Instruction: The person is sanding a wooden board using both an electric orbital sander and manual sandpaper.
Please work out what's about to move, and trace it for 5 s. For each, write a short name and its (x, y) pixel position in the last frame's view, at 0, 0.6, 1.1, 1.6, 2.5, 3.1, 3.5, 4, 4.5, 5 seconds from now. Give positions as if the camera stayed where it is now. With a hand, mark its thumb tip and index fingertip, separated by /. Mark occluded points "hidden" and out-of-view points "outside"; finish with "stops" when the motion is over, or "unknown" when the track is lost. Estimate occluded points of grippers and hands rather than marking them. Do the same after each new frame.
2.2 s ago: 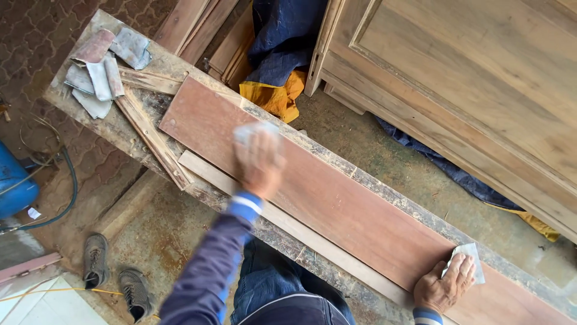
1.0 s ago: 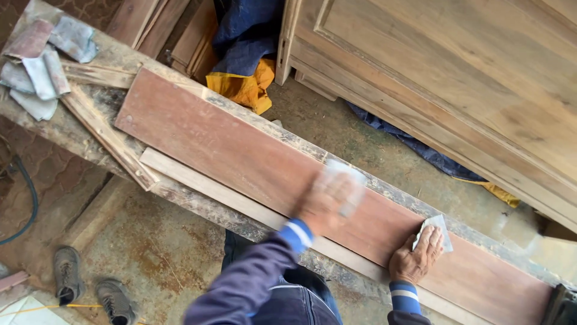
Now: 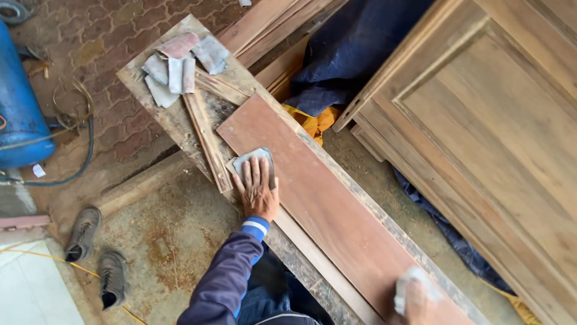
folded grey-blue sandpaper pad: (254, 169) (250, 178) (253, 183) (254, 184) (251, 188) (249, 121) (301, 145) (322, 189) (278, 112) (280, 111)
pale grey sandpaper sheet: (385, 239) (274, 131) (256, 106) (246, 116) (226, 133) (381, 255) (383, 248) (383, 244) (285, 181) (314, 214)
left hand: (276, 179)/(262, 158) (270, 191)/(257, 167) (269, 194)/(259, 170) (271, 195)/(259, 172) (278, 198)/(268, 176) (273, 134)/(258, 111) (309, 160)/(304, 143) (315, 205)/(327, 180) (280, 134)/(290, 113) (280, 131)/(290, 117)

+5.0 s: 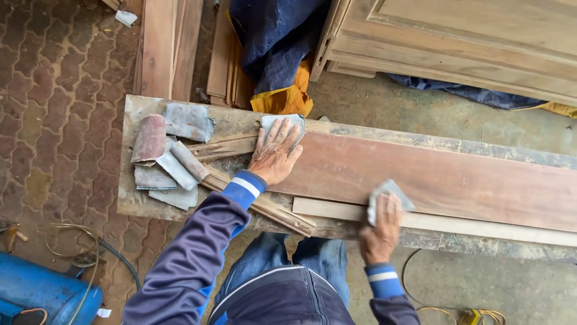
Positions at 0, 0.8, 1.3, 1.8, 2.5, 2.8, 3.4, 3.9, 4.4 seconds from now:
folded grey-blue sandpaper pad: (283, 130) (284, 133) (284, 132) (307, 181) (378, 173) (426, 184) (432, 188) (441, 195) (415, 191)
pale grey sandpaper sheet: (389, 201) (280, 191) (290, 188) (472, 220) (536, 214) (548, 210) (546, 212) (549, 214) (459, 209)
left hand: (299, 150)/(295, 127) (300, 151)/(297, 128) (299, 151)/(297, 128) (320, 211)/(330, 183) (392, 192)/(399, 167) (418, 200)/(440, 184) (435, 194)/(429, 170) (435, 199)/(433, 172) (405, 191)/(404, 164)
right hand: (364, 221)/(370, 193) (291, 214)/(284, 179) (294, 211)/(292, 177) (449, 223)/(465, 211) (517, 219)/(533, 207) (518, 217)/(541, 201) (517, 217)/(538, 204) (524, 215)/(541, 206) (453, 230)/(458, 201)

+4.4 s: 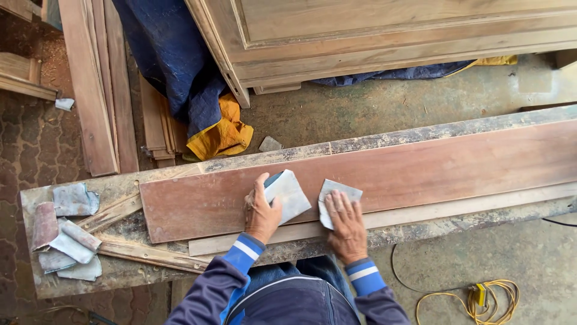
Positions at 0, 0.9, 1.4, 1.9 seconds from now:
folded grey-blue sandpaper pad: (286, 196) (279, 194) (219, 194) (152, 196)
pale grey sandpaper sheet: (339, 201) (414, 194) (346, 196) (204, 198)
left hand: (277, 198)/(266, 173) (295, 219)/(287, 191) (218, 206)/(224, 187) (155, 213)/(161, 187)
right hand: (341, 224)/(332, 195) (390, 200)/(399, 185) (337, 211)/(337, 192) (221, 217)/(198, 190)

